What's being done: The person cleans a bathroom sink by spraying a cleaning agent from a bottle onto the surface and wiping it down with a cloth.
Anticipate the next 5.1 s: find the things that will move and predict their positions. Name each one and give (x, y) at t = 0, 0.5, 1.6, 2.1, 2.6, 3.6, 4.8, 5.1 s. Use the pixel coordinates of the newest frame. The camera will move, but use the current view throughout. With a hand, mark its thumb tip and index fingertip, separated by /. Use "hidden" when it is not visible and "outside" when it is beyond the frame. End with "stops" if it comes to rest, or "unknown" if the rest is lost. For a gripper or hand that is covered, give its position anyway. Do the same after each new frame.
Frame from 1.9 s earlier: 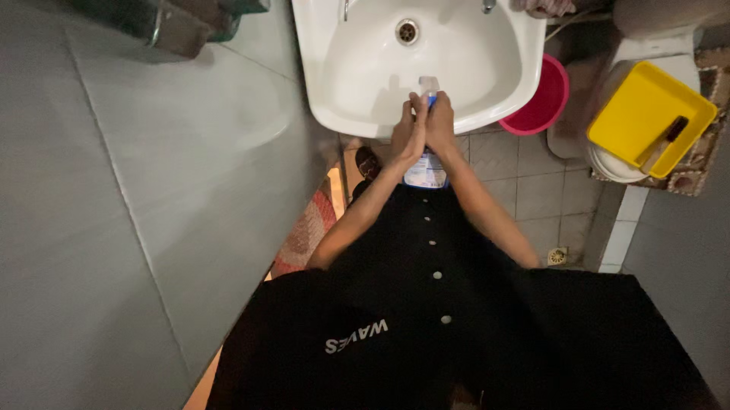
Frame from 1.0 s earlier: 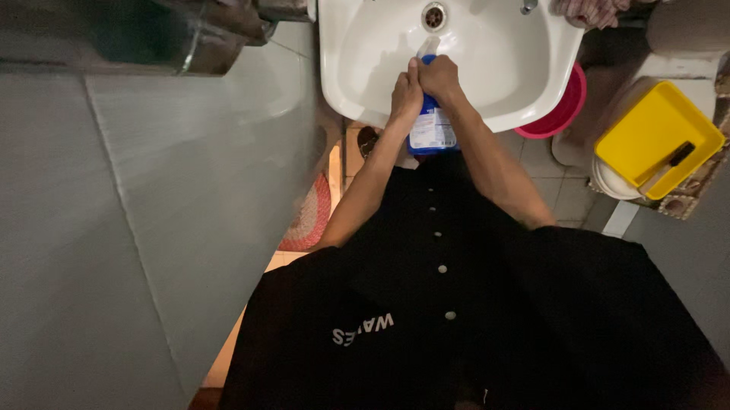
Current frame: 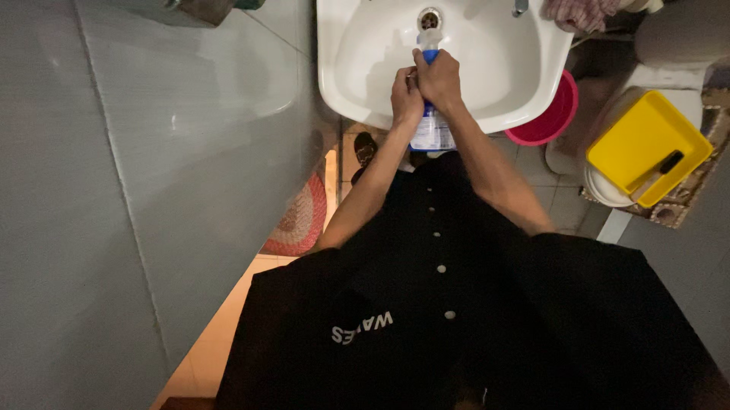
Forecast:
blue spray bottle: (431, 102) (452, 98) (497, 109) (480, 137) (476, 136) (409, 130) (443, 115) (413, 99)
left hand: (411, 74)/(417, 68) (452, 120)/(451, 67) (474, 120)/(501, 83) (482, 116)/(486, 90) (476, 115)/(481, 101) (403, 106)/(404, 96) (443, 96)/(440, 70) (405, 79)/(394, 49)
right hand: (415, 50)/(431, 65) (447, 85)/(465, 62) (501, 93)/(511, 87) (486, 88)/(492, 104) (486, 87)/(487, 109) (401, 82)/(404, 91) (448, 63)/(453, 74) (396, 47)/(405, 52)

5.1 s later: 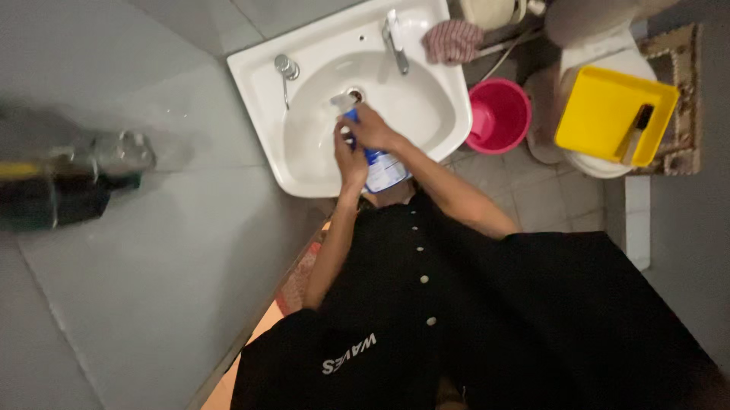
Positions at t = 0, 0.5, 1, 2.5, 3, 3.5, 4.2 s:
blue spray bottle: (372, 150) (406, 142) (504, 93) outside outside outside outside
left hand: (359, 138)/(342, 120) (397, 133)/(376, 111) (509, 111)/(494, 66) (530, 6)/outside (541, 8)/outside (538, 1)/outside (538, 6)/outside
right hand: (339, 119)/(351, 119) (379, 118)/(378, 114) (497, 109)/(502, 76) outside outside outside outside

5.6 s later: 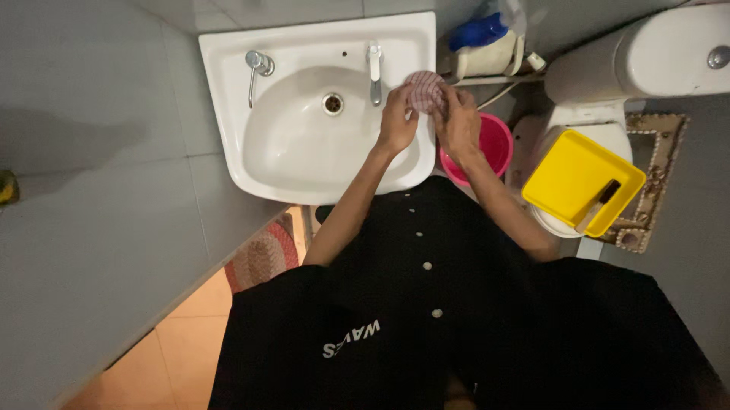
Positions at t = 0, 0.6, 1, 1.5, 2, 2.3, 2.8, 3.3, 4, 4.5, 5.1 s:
pink checkered cloth: (424, 92) (382, 149) (358, 184) (363, 177) (383, 172) (394, 160) (382, 141) (384, 145) (380, 146) (355, 107) (383, 155)
left hand: (414, 111)/(413, 84) (378, 159)/(372, 141) (359, 197)/(359, 183) (360, 187)/(368, 175) (381, 182)/(386, 174) (390, 184)/(387, 163) (384, 165)/(377, 137) (384, 174)/(380, 144) (377, 169)/(378, 146) (359, 137)/(356, 111) (379, 175)/(380, 159)
right hand: (433, 111)/(441, 84) (393, 162)/(391, 140) (365, 191)/(364, 174) (366, 188)/(364, 170) (383, 186)/(387, 184) (390, 177)/(391, 159) (387, 155)/(380, 132) (384, 164)/(380, 137) (381, 164)/(380, 139) (360, 132)/(355, 105) (380, 170)/(382, 153)

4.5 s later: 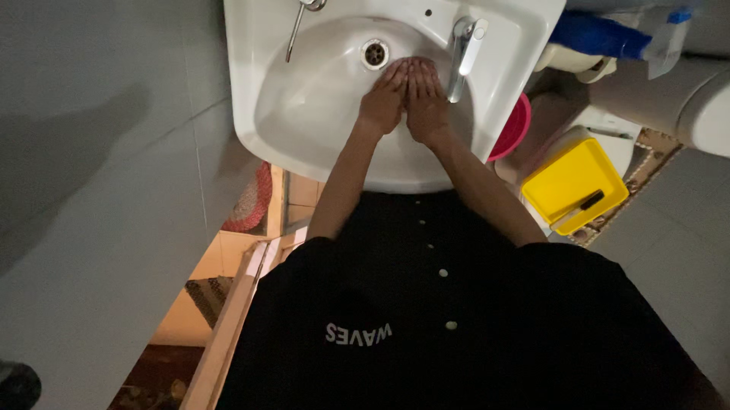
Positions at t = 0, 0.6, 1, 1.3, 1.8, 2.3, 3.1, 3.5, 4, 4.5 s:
pink checkered cloth: (411, 72) (422, 137) (421, 123) (416, 86) (420, 109) (426, 126) (421, 62) (425, 138) (431, 112) (427, 55)
left hand: (399, 106)/(406, 73) (411, 159)/(413, 138) (410, 151)/(415, 122) (407, 110)/(414, 81) (407, 136)/(416, 105) (415, 157)/(418, 131) (408, 94)/(418, 63) (413, 152)/(419, 135) (418, 139)/(429, 112) (418, 88)/(424, 53)
right hand: (405, 103)/(412, 69) (412, 153)/(417, 131) (413, 145)/(421, 116) (417, 113)/(420, 83) (412, 129)/(420, 98) (409, 146)/(424, 117) (414, 97)/(424, 64) (411, 157)/(424, 131) (421, 134)/(432, 104) (438, 111)/(429, 68)

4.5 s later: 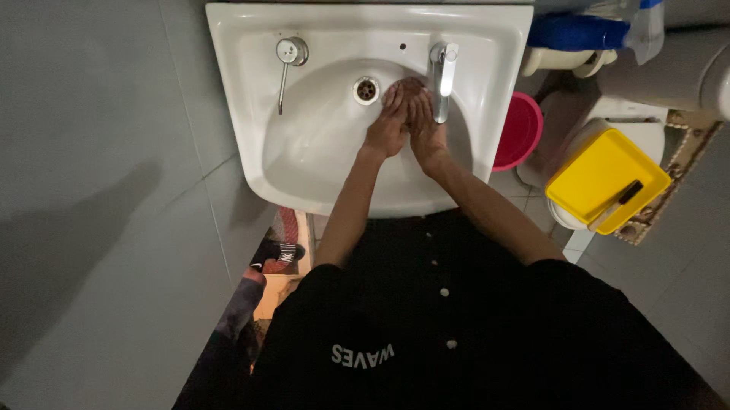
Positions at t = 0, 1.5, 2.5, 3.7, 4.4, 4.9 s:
pink checkered cloth: (407, 93) (414, 96) (446, 136) (454, 151) (424, 93) (434, 123)
left hand: (407, 123)/(405, 91) (411, 127)/(412, 93) (439, 164)/(443, 129) (444, 174)/(454, 146) (427, 126)/(424, 86) (437, 144)/(443, 114)
right hand: (428, 142)/(411, 105) (430, 134)/(416, 103) (438, 172)/(438, 134) (442, 179)/(449, 147) (441, 137)/(422, 103) (435, 151)/(430, 121)

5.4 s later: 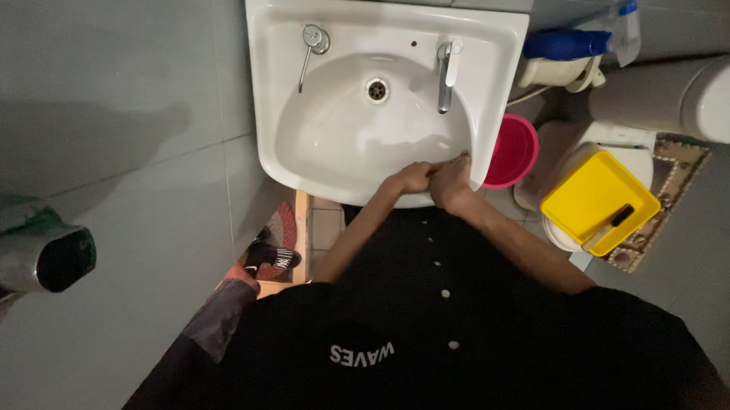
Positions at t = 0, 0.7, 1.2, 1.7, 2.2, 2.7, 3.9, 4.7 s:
pink checkered cloth: (447, 166) (416, 113) (405, 122) (385, 174) (391, 145) (396, 105) (374, 173) (388, 114)
left hand: (435, 180)/(445, 165) (411, 139)/(418, 113) (399, 145)/(403, 125) (385, 189)/(378, 177) (379, 173)/(386, 145) (388, 129)/(395, 103) (377, 187)/(371, 172) (383, 142)/(385, 113)
right hand: (437, 186)/(442, 171) (416, 145)/(418, 115) (404, 158)/(407, 126) (380, 186)/(378, 171) (382, 174)/(394, 144) (390, 131)/(400, 107) (375, 183)/(373, 175) (384, 141)/(393, 114)

